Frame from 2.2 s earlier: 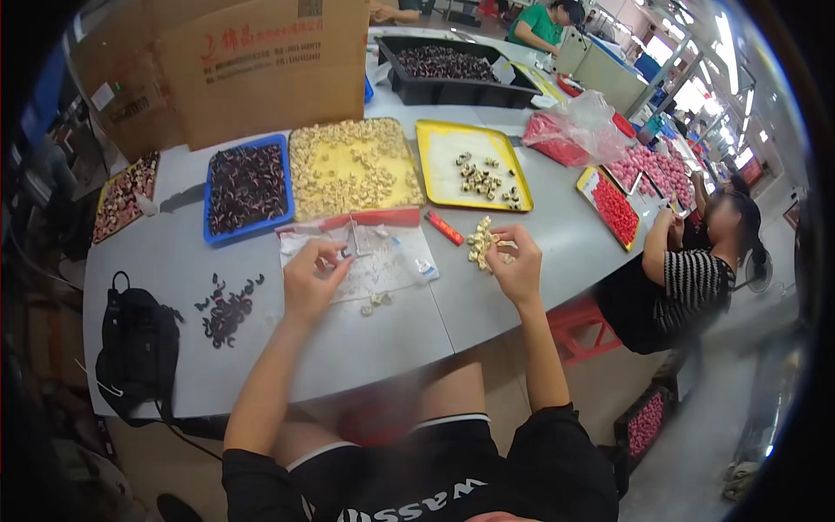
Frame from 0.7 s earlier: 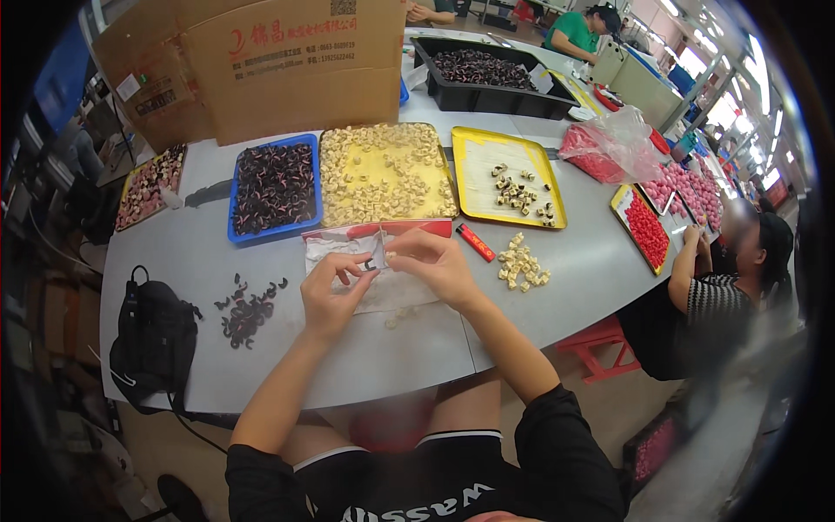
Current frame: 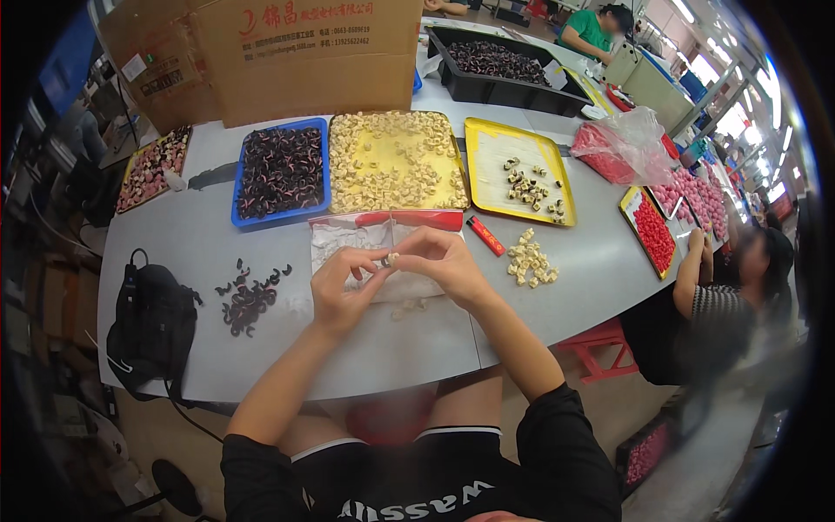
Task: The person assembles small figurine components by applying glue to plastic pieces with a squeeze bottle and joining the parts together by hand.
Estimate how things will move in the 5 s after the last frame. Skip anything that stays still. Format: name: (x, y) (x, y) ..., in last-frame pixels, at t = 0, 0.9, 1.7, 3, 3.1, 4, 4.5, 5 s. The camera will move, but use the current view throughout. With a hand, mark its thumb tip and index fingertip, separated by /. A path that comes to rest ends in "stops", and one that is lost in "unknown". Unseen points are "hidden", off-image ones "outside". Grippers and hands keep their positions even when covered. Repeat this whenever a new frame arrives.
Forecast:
cream plastic figurine head: (391, 260) (399, 260) (410, 268) (402, 277) (400, 277) (418, 263) (402, 264) (373, 255)
black curved plastic piece: (385, 261) (392, 262) (402, 270) (397, 278) (396, 277) (418, 268) (402, 268) (371, 256)
left hand: (387, 271)/(372, 268) (393, 271)/(375, 268) (402, 281)/(398, 257) (404, 293)/(396, 272) (399, 287)/(396, 268) (402, 283)/(410, 273) (404, 282)/(405, 257) (369, 263)/(358, 242)
right hand: (397, 263)/(398, 255) (406, 263)/(404, 254) (416, 270)/(410, 239) (413, 282)/(414, 253) (414, 281)/(406, 253) (422, 270)/(401, 261) (407, 273)/(385, 259) (388, 265)/(376, 251)

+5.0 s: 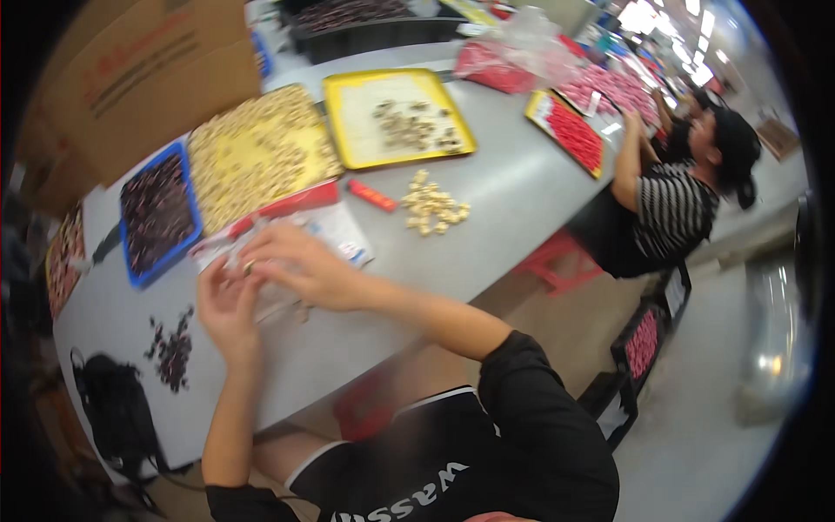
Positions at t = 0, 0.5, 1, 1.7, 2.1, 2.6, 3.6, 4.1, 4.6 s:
cream plastic figurine head: (249, 268) (240, 274) (165, 255) (229, 258) (256, 263) (262, 273) (256, 277) (277, 270) (259, 267)
black curved plastic piece: (248, 270) (207, 265) (166, 260) (230, 262) (258, 267) (261, 278) (254, 283) (256, 277) (258, 272)
small white tissue wad: hidden hidden hidden (287, 189) (323, 157) (261, 281) (255, 269) (266, 267) (279, 266)
left hand: (251, 277)/(235, 259) (247, 279)/(229, 270) (176, 260)/(161, 252) (241, 265)/(224, 252) (268, 272)/(252, 257) (262, 281)/(250, 266) (258, 287)/(250, 271) (273, 281)/(275, 263) (254, 282)/(255, 261)
right hand: (262, 275)/(248, 264) (263, 260)/(260, 253) (299, 219)/(299, 207) (293, 201)/(296, 193) (328, 161)/(327, 155) (289, 282)/(261, 277) (285, 272)/(260, 270) (286, 273)/(263, 269) (286, 268)/(268, 261)

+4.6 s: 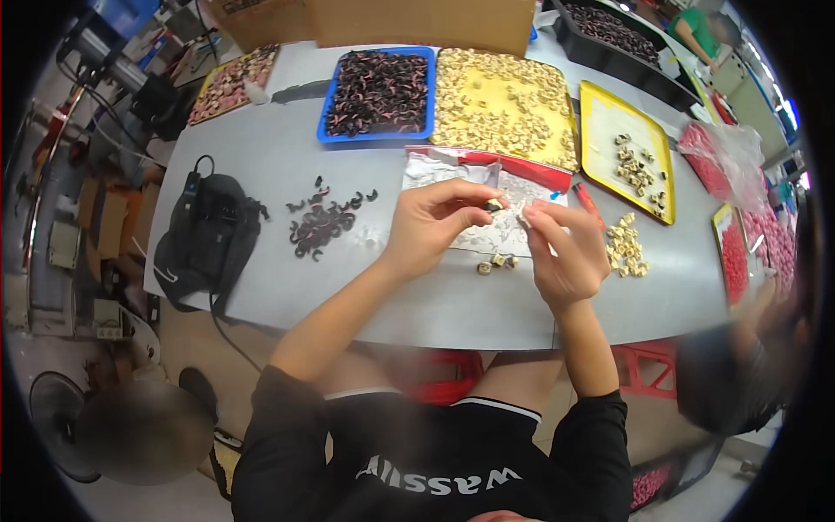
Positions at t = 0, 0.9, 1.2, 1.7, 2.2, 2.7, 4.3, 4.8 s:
cream plastic figurine head: (497, 204) (497, 221) (496, 223) (493, 223) (510, 252) (520, 261) (512, 269) (506, 267)
black curved plastic piece: (493, 206) (494, 220) (495, 226) (492, 227) (505, 244) (520, 263) (507, 269) (503, 268)
small white tissue wad: (526, 215) (501, 219) (519, 224) (572, 175) hidden hidden hidden hidden
left hand: (482, 211)/(497, 195) (488, 226)/(499, 206) (492, 237)/(497, 213) (482, 230)/(495, 212) (502, 265)/(514, 265) (501, 277)/(514, 267) (496, 273)/(501, 257) (498, 274)/(508, 258)
right hand: (523, 220)/(528, 206) (508, 240)/(504, 220) (534, 233)/(538, 217) (579, 182)/(577, 169) (530, 258)/(534, 228) (516, 287)/(537, 242) unknown

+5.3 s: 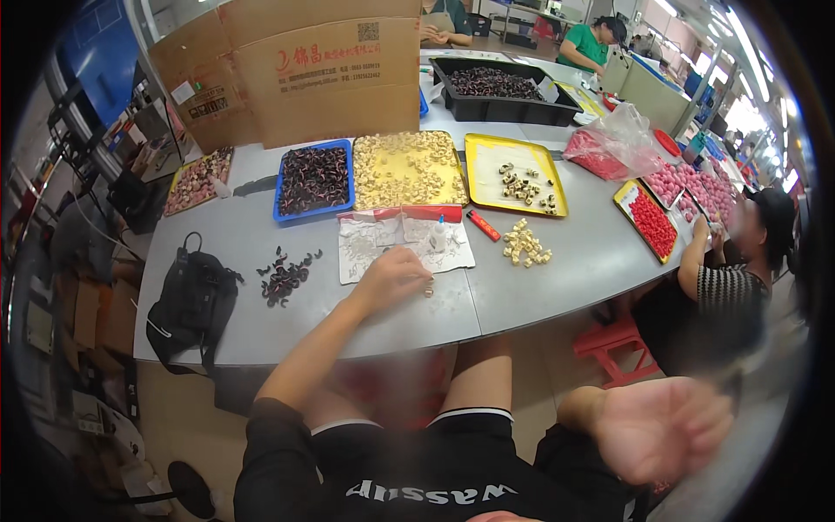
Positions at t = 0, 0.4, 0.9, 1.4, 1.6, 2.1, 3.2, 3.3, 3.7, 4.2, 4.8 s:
left hand: (421, 284)/(425, 279) (416, 278)/(413, 274) (414, 273)/(405, 271) (405, 265)/(396, 265) (406, 269)/(397, 266) (403, 260)/(394, 261) stops
right hand: (675, 464)/(684, 468) (655, 437)/(652, 445) (579, 336)/(585, 337) (513, 280)/(511, 276) stops

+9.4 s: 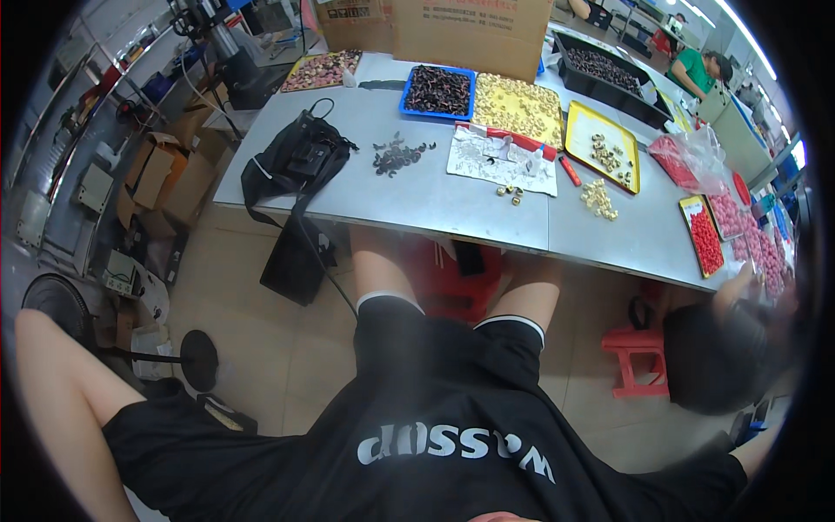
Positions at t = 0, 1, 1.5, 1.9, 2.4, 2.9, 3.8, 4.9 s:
black curved plastic piece: (492, 161) (492, 161) (492, 161) (492, 161) (492, 161) (492, 161) hidden (508, 174)
white glue bottle with blue nozzle: (532, 166) (532, 166) (532, 166) (532, 166) (532, 166) (532, 166) (531, 165) (550, 130)

